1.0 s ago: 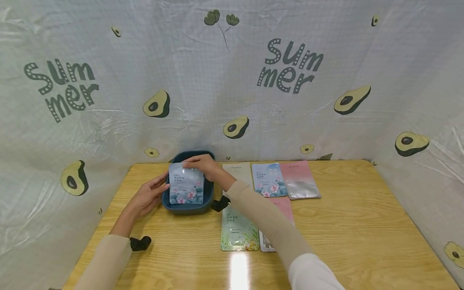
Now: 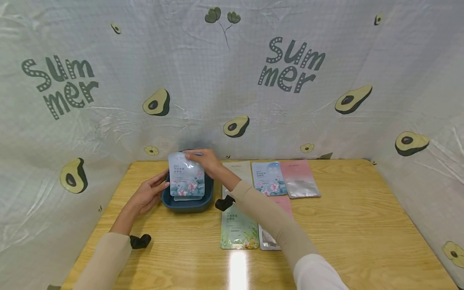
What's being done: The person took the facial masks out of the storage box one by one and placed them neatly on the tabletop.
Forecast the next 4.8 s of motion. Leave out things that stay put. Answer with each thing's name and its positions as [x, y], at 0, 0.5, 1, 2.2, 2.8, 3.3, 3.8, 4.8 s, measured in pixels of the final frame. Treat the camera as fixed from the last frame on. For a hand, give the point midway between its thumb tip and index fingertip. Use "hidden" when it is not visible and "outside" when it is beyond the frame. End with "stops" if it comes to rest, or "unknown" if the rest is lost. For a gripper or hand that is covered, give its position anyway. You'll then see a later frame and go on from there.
blue floral facial mask packet: [187, 175] [207, 158] [238, 156] [299, 178] [320, 193] [325, 205] [322, 209] [317, 220]
right hand: [181, 155] [204, 137] [235, 135] [293, 156] [314, 170] [316, 182] [311, 186] [307, 198]

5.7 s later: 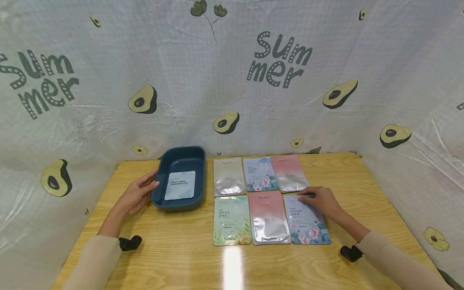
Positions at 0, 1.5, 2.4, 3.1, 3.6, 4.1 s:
small pale blue eyelid paste packet: [181, 185] [181, 185] [181, 185] [178, 187] [177, 174] [176, 178]
right hand: [296, 197] [195, 161] [173, 173] [179, 177] [174, 164] [176, 168]

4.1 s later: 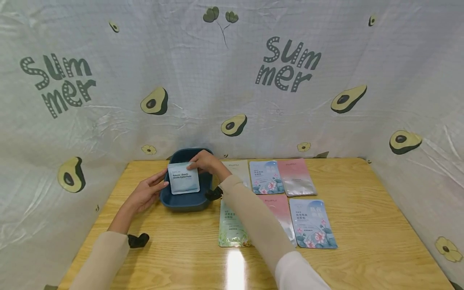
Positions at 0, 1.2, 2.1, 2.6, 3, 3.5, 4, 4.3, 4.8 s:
small pale blue eyelid paste packet: [184, 178] [195, 165] [205, 161] [214, 161] [221, 164] [227, 170] [239, 179] [246, 190] [248, 212]
right hand: [184, 168] [197, 156] [208, 151] [216, 151] [224, 155] [230, 160] [243, 168] [248, 178] [250, 200]

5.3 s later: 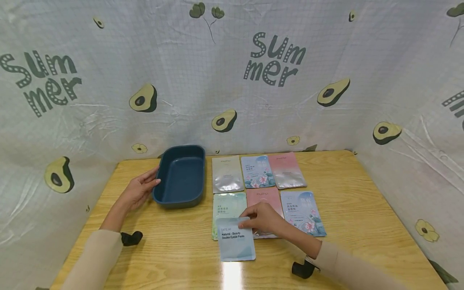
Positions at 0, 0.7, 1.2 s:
small pale blue eyelid paste packet: [236, 239] [233, 259] [231, 263]
right hand: [235, 225] [233, 242] [232, 246]

